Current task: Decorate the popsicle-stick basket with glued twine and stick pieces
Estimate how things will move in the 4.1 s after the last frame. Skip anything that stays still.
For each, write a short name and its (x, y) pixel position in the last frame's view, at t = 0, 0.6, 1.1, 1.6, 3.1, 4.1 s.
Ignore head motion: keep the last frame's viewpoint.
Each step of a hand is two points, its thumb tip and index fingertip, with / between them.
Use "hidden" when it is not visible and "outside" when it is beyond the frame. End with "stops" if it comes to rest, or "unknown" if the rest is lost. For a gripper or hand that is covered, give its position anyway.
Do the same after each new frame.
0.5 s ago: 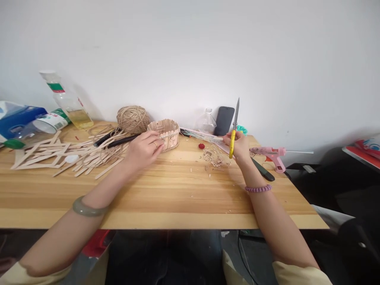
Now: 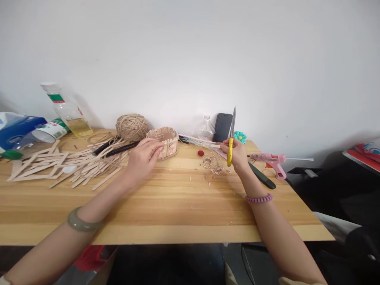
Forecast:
scissors with red and yellow handles: (225, 141) (214, 148) (210, 149) (206, 151) (247, 137) (253, 140)
short wooden stick piece: (211, 150) (198, 157) (196, 158) (195, 161) (200, 156) hidden
left hand: (160, 149)/(165, 148) (196, 160)/(198, 151) (195, 159)/(195, 159) (195, 164)/(193, 163) (197, 156)/(197, 159) (213, 168)/(212, 173)

